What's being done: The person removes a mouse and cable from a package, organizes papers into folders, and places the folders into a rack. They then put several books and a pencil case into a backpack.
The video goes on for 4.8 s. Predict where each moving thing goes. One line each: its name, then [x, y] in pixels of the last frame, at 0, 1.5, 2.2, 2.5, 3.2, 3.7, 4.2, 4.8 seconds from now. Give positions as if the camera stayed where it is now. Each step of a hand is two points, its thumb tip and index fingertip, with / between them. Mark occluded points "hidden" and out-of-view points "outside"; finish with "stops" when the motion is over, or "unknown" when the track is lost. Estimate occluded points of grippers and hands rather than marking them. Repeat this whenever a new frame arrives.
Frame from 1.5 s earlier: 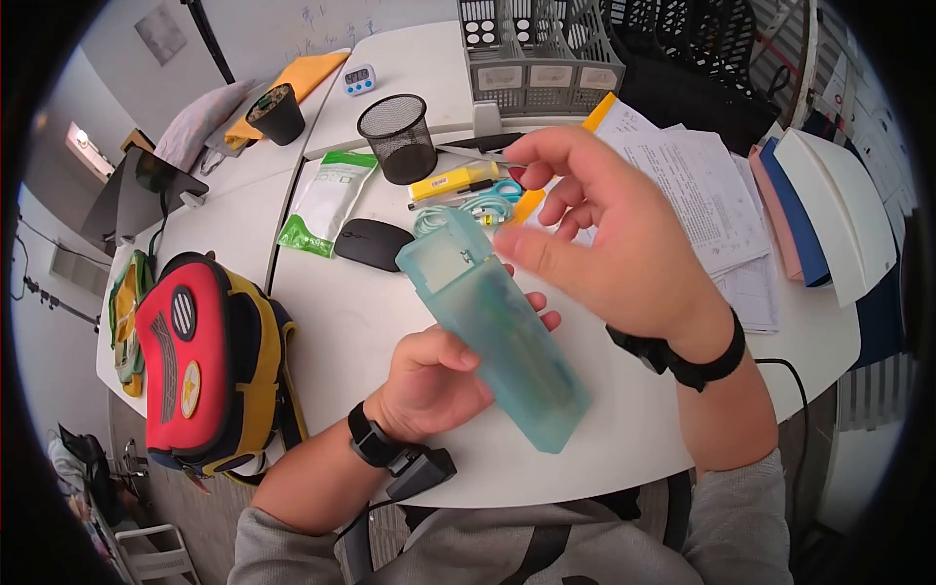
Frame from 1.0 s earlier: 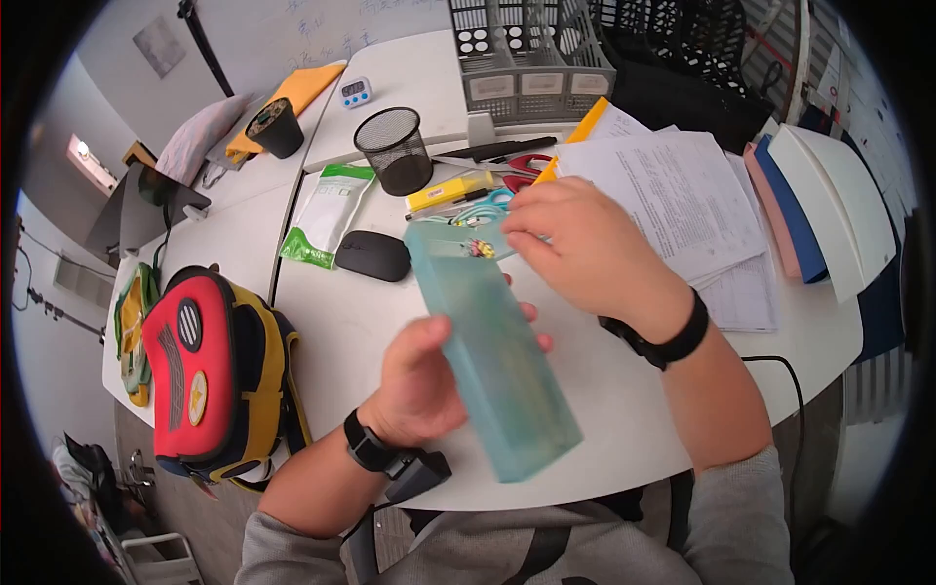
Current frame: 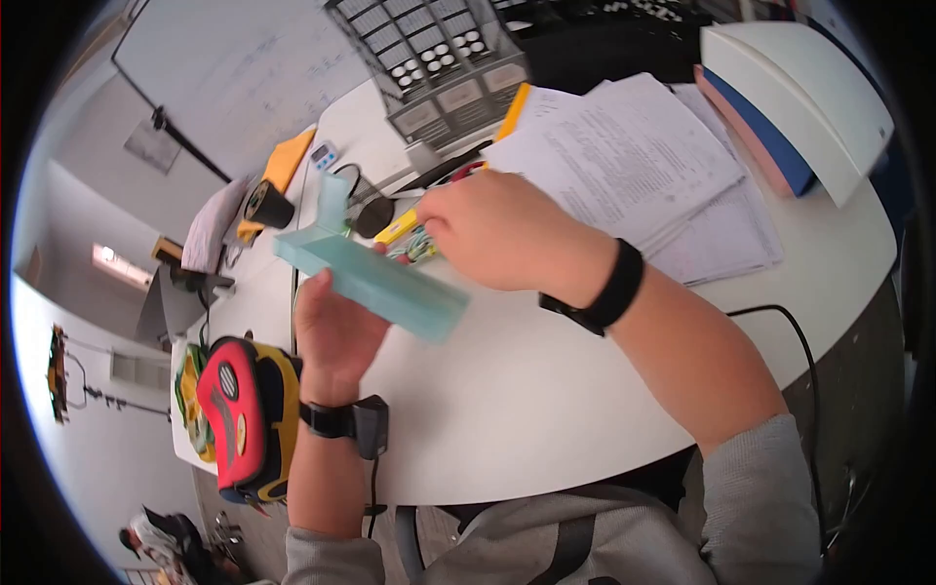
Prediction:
translucent teal pencil case: [373, 281] [406, 305] [414, 311] [411, 310] [375, 308] [368, 303] [374, 298] [375, 307]
bunch of green, black and wooden pens and pencils: hidden [438, 318] [430, 307] [431, 289] [423, 208] stops
pair of dark red and teal pens: hidden hidden hidden [423, 322] [380, 322] [378, 310] [392, 305] [381, 233]
left hand: [321, 272]/[358, 238] [342, 311]/[388, 278] [370, 315]/[380, 295] [361, 314]/[377, 289] [303, 320]/[336, 298] [326, 327]/[346, 293] [346, 318]/[357, 293] [304, 320]/[337, 295]
right hand: [444, 230]/[444, 231] [444, 260]/[442, 248] [437, 345]/[445, 316] [437, 331]/[445, 305] [381, 192]/[362, 162] [400, 346]/[403, 308] [416, 334]/[413, 307] [410, 259]/[407, 249]

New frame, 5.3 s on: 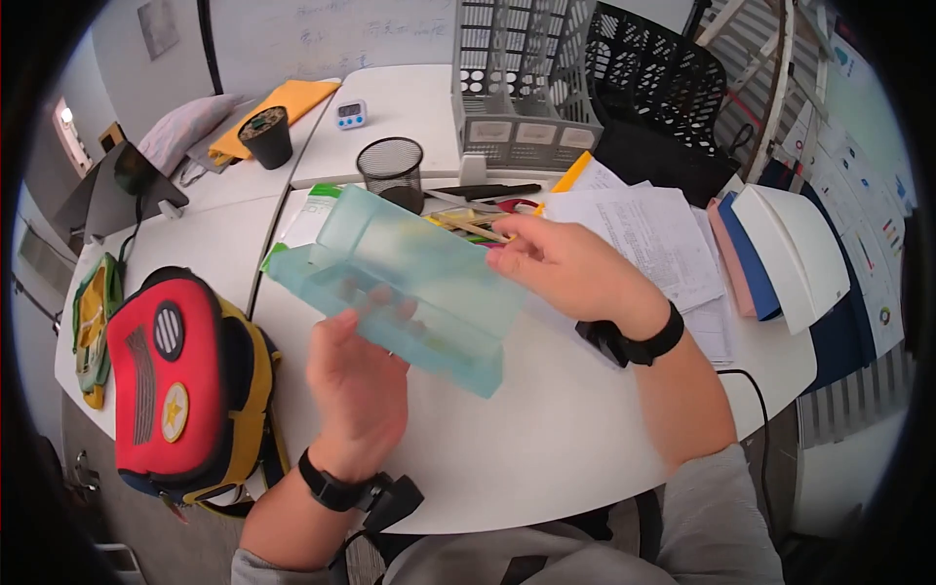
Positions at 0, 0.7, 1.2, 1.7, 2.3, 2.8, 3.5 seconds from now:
translucent teal pencil case: [402, 290] [519, 161] [312, 216] [289, 235] stops
red car-shaped backpack: [187, 383] [187, 383] [187, 383] [187, 383] [185, 383] [168, 394] [201, 369]
left hand: [347, 310]/[370, 272] [442, 331]/[452, 320] [456, 340]/[463, 339] [454, 348]/[466, 338] [176, 416]/[157, 406] [56, 409]/[66, 383] [115, 398]/[140, 388]
right hand: [497, 259]/[499, 245] [612, 188]/[591, 165] [337, 214]/[351, 183] [439, 293]/[417, 256] [278, 447]/[254, 405] [165, 361]/[185, 356] [192, 326]/[178, 346]

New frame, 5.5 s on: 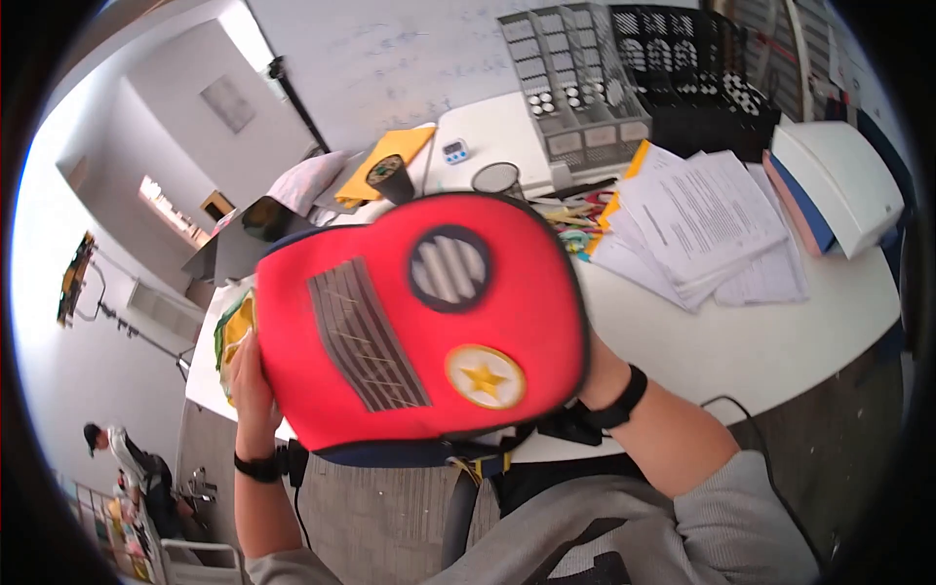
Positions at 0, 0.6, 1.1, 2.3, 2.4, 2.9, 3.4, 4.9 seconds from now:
red car-shaped backpack: [417, 325] [394, 339] [329, 341] [345, 317] stops
lavender spiral notebook bundle: hidden [598, 258] [769, 270] [681, 302] [667, 313] [605, 348] [619, 353] [713, 315]
purple picture book: hidden hidden hidden hidden hidden hidden [587, 304] [511, 341]
orange and blue book: hidden hidden hidden hidden hidden [601, 454] hidden [710, 411]
left hand: [245, 333]/[270, 317] [259, 336]/[269, 311] [249, 355]/[260, 345] [622, 330]/[619, 278] [614, 348]/[609, 286] [549, 335]/[540, 318] [553, 377]/[537, 336] [449, 358]/[446, 347]
right hand: [495, 298]/[481, 254] [652, 250]/[628, 217] [828, 268]/[800, 241] [739, 269]/[725, 253] [729, 281]/[719, 266] [695, 353]/[705, 347] [674, 367]/[676, 323] [769, 307]/[774, 283]

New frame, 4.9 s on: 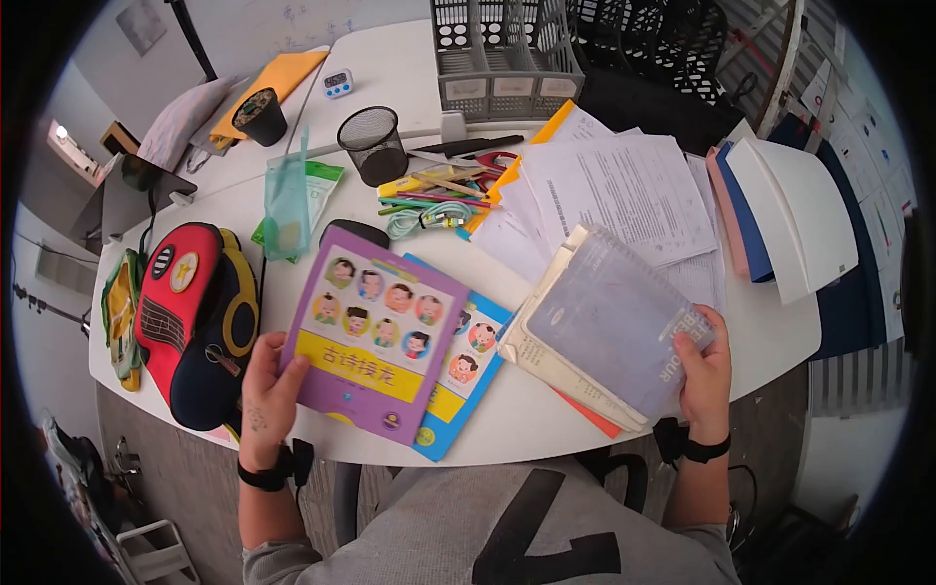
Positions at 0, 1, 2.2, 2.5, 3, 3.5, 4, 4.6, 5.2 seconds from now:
lavender spiral notebook bundle: [614, 325] [602, 367] [720, 377] [708, 406] [704, 383] [635, 317] [274, 196] [291, 199] [291, 199]
purple picture book: [373, 333] [345, 351] [345, 351] [345, 351] [345, 351] [345, 351] [345, 351] [345, 350] [296, 290]
orange and blue book: [597, 418] hidden [580, 345] [580, 345] [580, 345] [580, 345] [580, 345] [594, 339] [596, 358]
coverless whitish book: [538, 348] [557, 303] [627, 319] [458, 256] [250, 172] [284, 193] [284, 193] [284, 193] hidden
left hand: [303, 358]/[300, 342] [548, 453]/[561, 428] [582, 309]/[583, 272] [392, 280]/[413, 226] [226, 185]/[230, 190] [278, 244]/[269, 222] [318, 401]/[313, 381] [338, 404]/[297, 340] [239, 339]/[224, 294]
right hand: [682, 336]/[694, 305] [649, 378]/[662, 315] [738, 404]/[745, 378] [735, 431]/[742, 388] [733, 414]/[736, 342] [686, 351]/[672, 260] [290, 181]/[311, 145] [645, 368]/[682, 303] [649, 380]/[654, 344]

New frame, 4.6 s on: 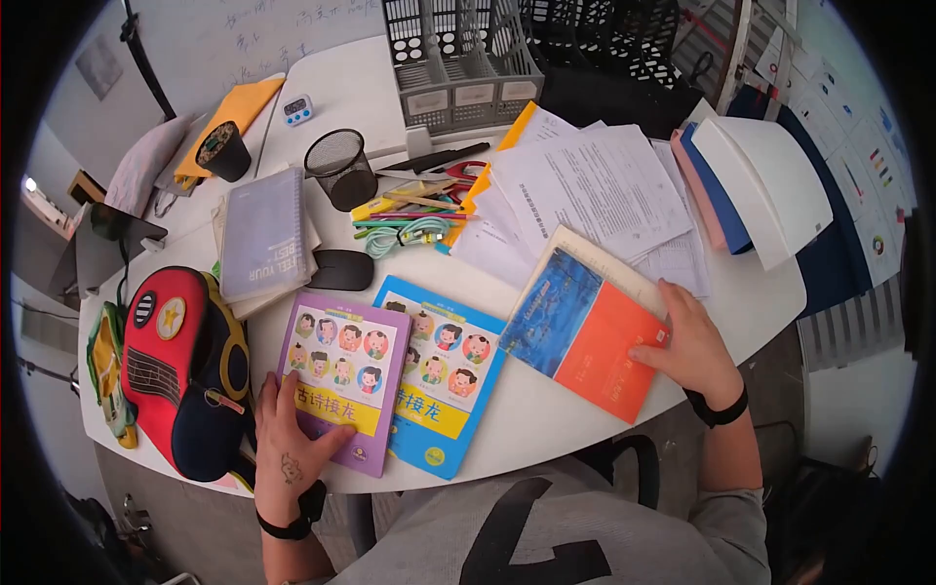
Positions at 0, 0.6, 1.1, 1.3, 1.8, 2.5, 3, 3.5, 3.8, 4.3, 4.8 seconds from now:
purple picture book: [339, 380] [280, 325] [261, 209] stops
blue picture book: [436, 374] [436, 374] [436, 374] [413, 382] [351, 409] [360, 404] [293, 416] stops
orange and blue book: [585, 333] [591, 352] [605, 355] [552, 309] [293, 272] stops
coverless yellowed book: [603, 263] [603, 263] [603, 263] [603, 263] [603, 263] [583, 329] [339, 295] stops
left hand: [341, 436]/[291, 377] [233, 385]/[212, 340] [363, 395]/[323, 360] [392, 423]/[340, 377] [306, 440]/[277, 409] [330, 425]/[320, 406] [273, 434]/[272, 455] [427, 386]/[441, 397] [495, 315]/[514, 313] [436, 321]/[455, 325] [386, 279]/[400, 295]
right hand: [640, 353]/[666, 286] [646, 364]/[645, 329] [667, 371]/[653, 336] [634, 321]/[611, 279] [410, 257]/[401, 217] [644, 357]/[640, 321] [492, 370]/[476, 313] [624, 211]/[598, 195] [624, 212]/[595, 205] [617, 208]/[588, 206] [621, 208]/[587, 207]

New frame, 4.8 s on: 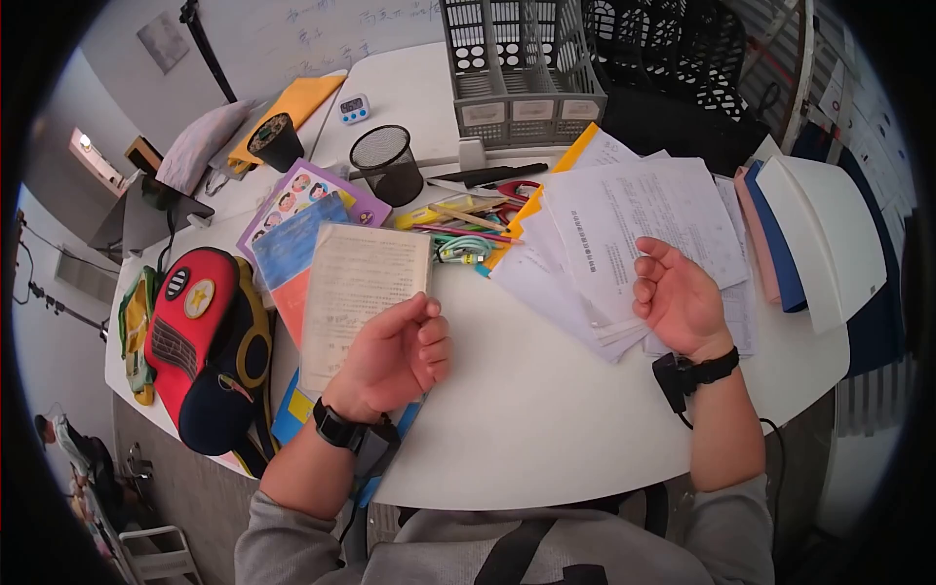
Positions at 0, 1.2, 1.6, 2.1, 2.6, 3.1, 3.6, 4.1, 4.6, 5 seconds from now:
white printed document: [643, 234] [643, 234] [643, 234] [643, 234] [643, 234] [650, 238] [653, 251] [509, 308] [506, 333] [497, 304]
stack of papers with yellow-spined folder: [537, 234] [537, 234] [537, 234] [555, 244] [557, 253] [543, 227] [628, 220] stops
left hand: [414, 295]/[425, 314] [389, 298]/[415, 309] [381, 294]/[406, 303] [387, 296]/[408, 306] [389, 297]/[410, 306] [386, 293]/[410, 303] [386, 299]/[416, 308] [443, 354]/[453, 306] [438, 353]/[460, 312] [440, 342]/[454, 308]
right hand: [675, 250]/[639, 244] [673, 257]/[636, 249] [674, 261]/[630, 253] [524, 191]/[528, 174] [532, 207]/[541, 182] [618, 367]/[625, 314] [613, 351]/[621, 353] [432, 308]/[416, 306] [582, 324]/[570, 287] [622, 296]/[615, 260]

